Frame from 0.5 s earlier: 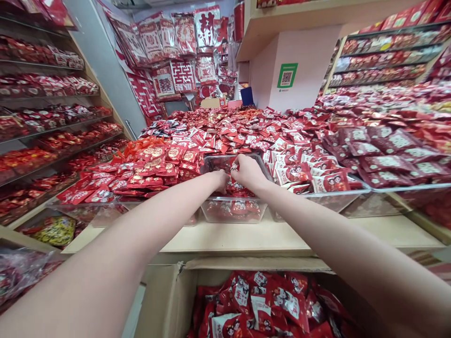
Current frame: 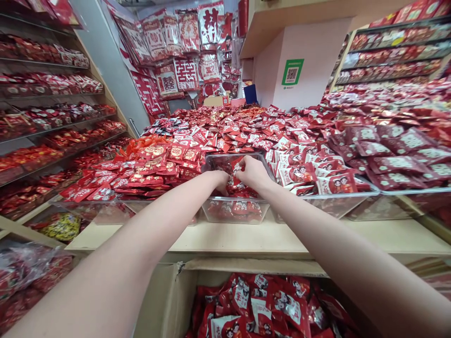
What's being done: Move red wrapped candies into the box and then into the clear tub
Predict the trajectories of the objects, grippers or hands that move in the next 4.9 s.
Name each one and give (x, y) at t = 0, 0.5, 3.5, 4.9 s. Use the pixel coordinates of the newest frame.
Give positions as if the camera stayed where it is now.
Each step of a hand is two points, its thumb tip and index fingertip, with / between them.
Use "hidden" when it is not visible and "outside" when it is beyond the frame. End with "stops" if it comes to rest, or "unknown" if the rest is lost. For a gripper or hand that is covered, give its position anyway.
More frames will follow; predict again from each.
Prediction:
red wrapped candy packet: (238, 170) (233, 179) (220, 256) (225, 256)
left hand: (228, 199)/(231, 184) (224, 204)/(230, 184) (220, 257)/(221, 249) (225, 258)/(226, 249)

